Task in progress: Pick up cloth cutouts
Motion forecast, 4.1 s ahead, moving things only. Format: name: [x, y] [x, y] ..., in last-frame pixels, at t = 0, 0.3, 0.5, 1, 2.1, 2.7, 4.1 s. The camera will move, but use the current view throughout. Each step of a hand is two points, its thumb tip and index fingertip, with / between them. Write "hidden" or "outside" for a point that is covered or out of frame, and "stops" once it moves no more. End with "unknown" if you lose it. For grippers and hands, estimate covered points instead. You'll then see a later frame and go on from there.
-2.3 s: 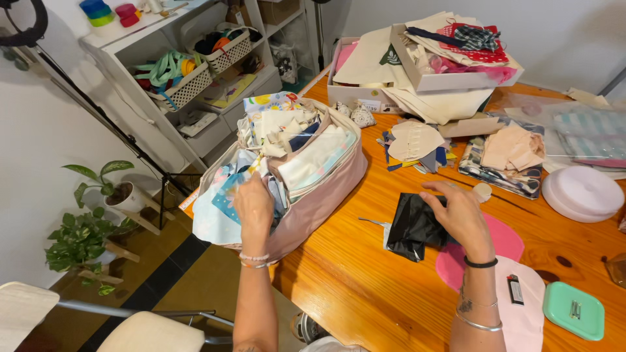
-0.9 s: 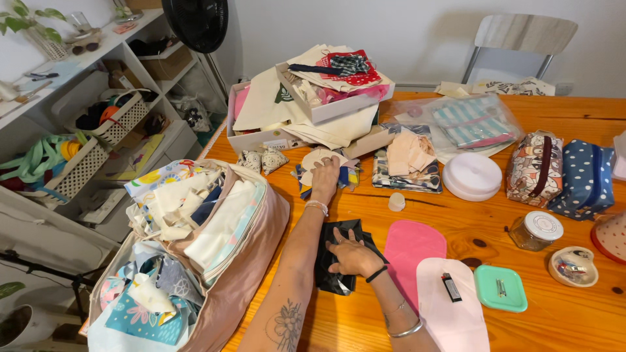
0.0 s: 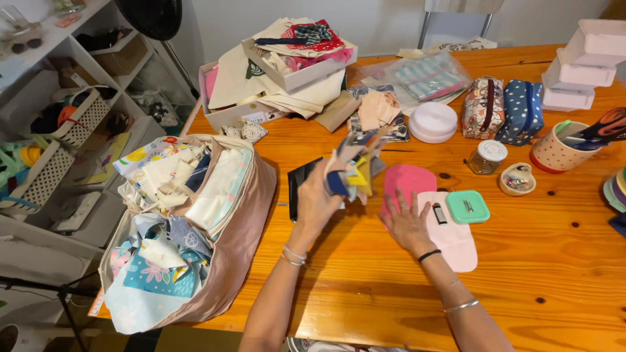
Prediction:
stack of multicolored cloth cutouts: [354, 168] [384, 218] [380, 223] [385, 219] [385, 219] [381, 223] [381, 222]
cream heart-shaped cloth cutout: [344, 178] [365, 203] [367, 212] [371, 208] [371, 208] [370, 212] [381, 198]
mint green magnetic pin dish: [468, 206] [468, 206] [485, 201] [531, 220] [543, 228] stops
light pink oval fabric: [448, 232] [485, 230] [473, 232] [473, 232] [476, 203] [440, 194] [440, 186]
hot pink oval fabric: [408, 188] [436, 191] [434, 203] stops
left hand: [347, 195]/[335, 163] [368, 222]/[381, 204] [365, 243]/[382, 216] [402, 261]/[391, 212] [398, 247]/[386, 215] [366, 216]/[346, 195] [382, 195]/[382, 186]
right hand: [380, 212]/[386, 195] [421, 213]/[422, 195] [468, 204]/[481, 187] [514, 218]/[555, 213] [475, 216]/[482, 220] [443, 198]/[455, 196] [388, 200]/[390, 197]

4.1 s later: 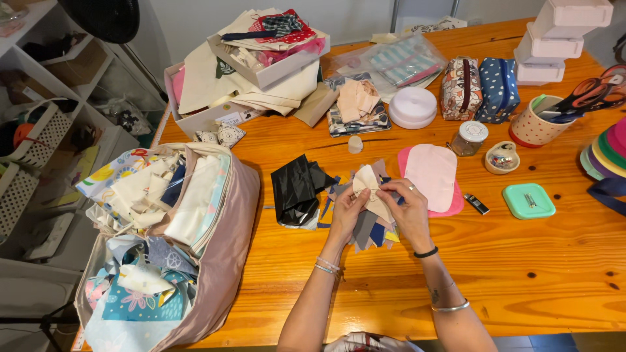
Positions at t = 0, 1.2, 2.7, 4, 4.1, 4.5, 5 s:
cream heart-shaped cloth cutout: [370, 191] [358, 190] [360, 187] [340, 187] [344, 188] [354, 199] [362, 197]
mint green magnetic pin dish: [529, 200] [482, 185] [410, 185] [402, 183] stops
cream lace trim: [373, 193] [367, 193] [372, 192] [399, 188] [391, 194] [396, 191] [391, 201]
left hand: [370, 187]/[370, 178] [355, 179]/[355, 180] [358, 177]/[348, 168] [321, 172]/[333, 167] [321, 172]/[336, 166] [352, 188]/[349, 167] [392, 202]/[392, 195]
right hand: [377, 192]/[379, 189] [461, 191]/[501, 170] [415, 184]/[417, 184] [421, 175]/[413, 175] [420, 174]/[411, 179] [399, 180]/[394, 179] [402, 183]/[399, 179]

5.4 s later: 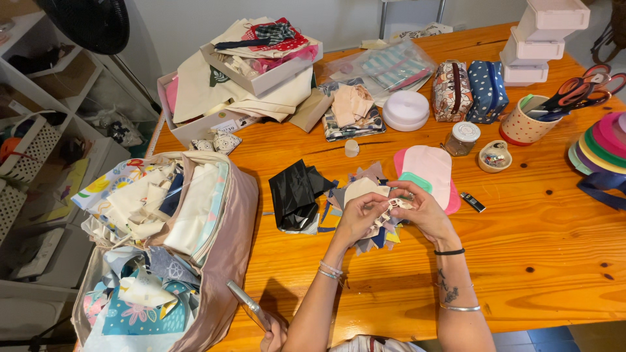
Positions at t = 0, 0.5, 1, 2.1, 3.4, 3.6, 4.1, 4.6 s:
cream lace trim: [393, 207] [381, 195] [384, 197] [377, 170] [384, 161] [388, 159] [389, 157] [394, 151]
left hand: [388, 201]/[390, 199] [359, 190]/[358, 183] [383, 190]/[382, 176] [378, 158]/[371, 150] [388, 160]/[385, 149] [386, 154]/[386, 149] [375, 150]/[382, 155] [364, 146]/[376, 147]
right hand: [388, 213]/[390, 183] [407, 197]/[412, 189] [381, 194]/[382, 183] [385, 152]/[382, 152] [395, 146]/[394, 146] [385, 153]/[390, 142] [391, 146]/[391, 154] [399, 140]/[400, 148]

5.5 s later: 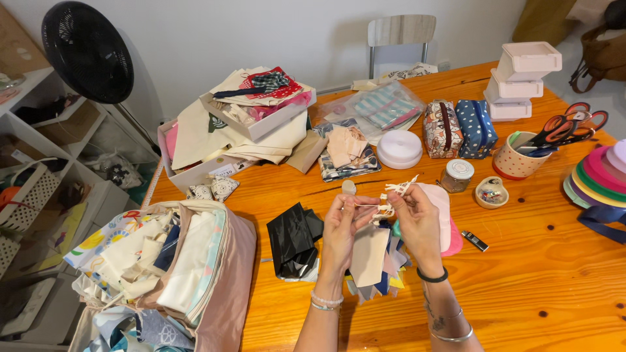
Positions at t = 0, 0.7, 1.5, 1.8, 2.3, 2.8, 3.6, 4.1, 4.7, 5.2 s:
cream lace trim: [390, 200] [390, 200] [381, 199] [376, 209] [401, 201] [400, 198] [418, 189] [385, 217] [370, 220] [368, 205]
loose white thread: hidden hidden hidden hidden [387, 218] [374, 210] [353, 231] hidden hidden hidden
left hand: [349, 197]/[360, 202] [324, 196]/[334, 201] [376, 217]/[375, 212] [380, 217]/[378, 217] [380, 220]/[380, 229] [359, 213]/[361, 221] [357, 226]/[361, 240] [357, 235]/[347, 247] [362, 217]/[364, 221] [335, 196]/[347, 195]
right hand: [393, 194]/[392, 197] [383, 208]/[387, 196] [373, 206]/[378, 192] [373, 204]/[375, 207] [404, 185]/[405, 196] [405, 184]/[405, 196] [423, 179]/[421, 183] [382, 207]/[380, 214] [386, 216]/[385, 216] [401, 193]/[401, 190]

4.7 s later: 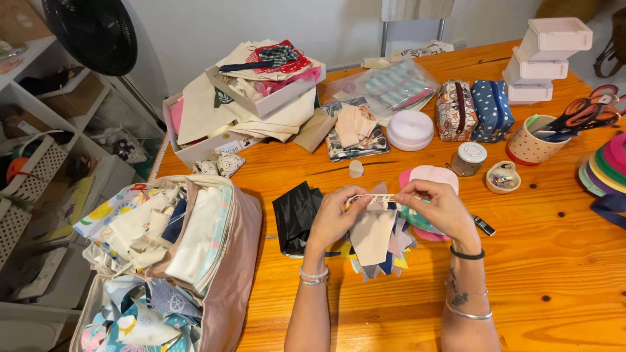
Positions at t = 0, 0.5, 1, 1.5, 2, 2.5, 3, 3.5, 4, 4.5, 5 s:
cream lace trim: [379, 200] [377, 185] [367, 183] [368, 181] [372, 189] [371, 193] [366, 198] [373, 196] [382, 187] [346, 178] [342, 182]
left hand: [371, 198]/[373, 201] [344, 176]/[356, 175] [356, 176]/[358, 176] [359, 177]/[361, 171] [361, 181]/[365, 178] [358, 186]/[361, 184] [357, 184]/[358, 185] [367, 184]/[360, 185] [379, 196]/[381, 186] [328, 227]/[313, 191] [351, 199]/[348, 190]
right hand: [396, 197]/[395, 197] [412, 174]/[412, 172] [377, 179]/[383, 178] [376, 180]/[365, 184] [381, 187]/[385, 177] [381, 191]/[385, 177] [372, 201]/[374, 190] [379, 193]/[380, 185] [389, 186]/[390, 178] [350, 186]/[348, 174] [366, 244]/[365, 240]

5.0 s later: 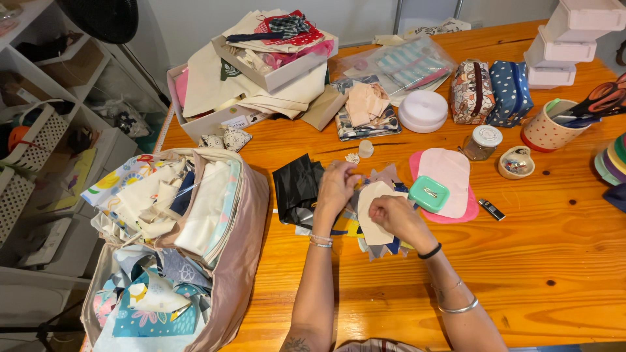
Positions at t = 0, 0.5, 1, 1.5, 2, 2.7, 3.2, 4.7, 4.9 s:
stack of multicolored cloth cutouts: [381, 217] [381, 217] [381, 217] [381, 217] [381, 217] [381, 217] [381, 217] [381, 217] [393, 208]
cream heart-shaped cloth cutout: [376, 211] [376, 211] [370, 204] [375, 181] [431, 173] [375, 179] [356, 199] [358, 198] [364, 195]
mint green magnetic pin dish: [428, 194] [428, 194] [428, 194] [428, 194] [428, 194] [428, 194] [421, 181] [530, 206] [530, 206]
loose white thread: hidden [505, 225] [519, 228] stops
left hand: [360, 176]/[357, 167] [372, 192]/[368, 190] [363, 183]/[363, 158] [333, 170]/[330, 158] [415, 236]/[397, 187] [411, 246]/[399, 230] [400, 217]/[379, 181] [387, 205]/[378, 195] [375, 198]/[373, 200]
right hand: [374, 221]/[373, 218] [493, 197]/[506, 184] [374, 206]/[371, 180] [404, 172]/[406, 168] [448, 153]/[442, 151] [403, 154]/[403, 149] [408, 199]/[422, 165] [394, 186]/[390, 182] [392, 191]/[391, 184]

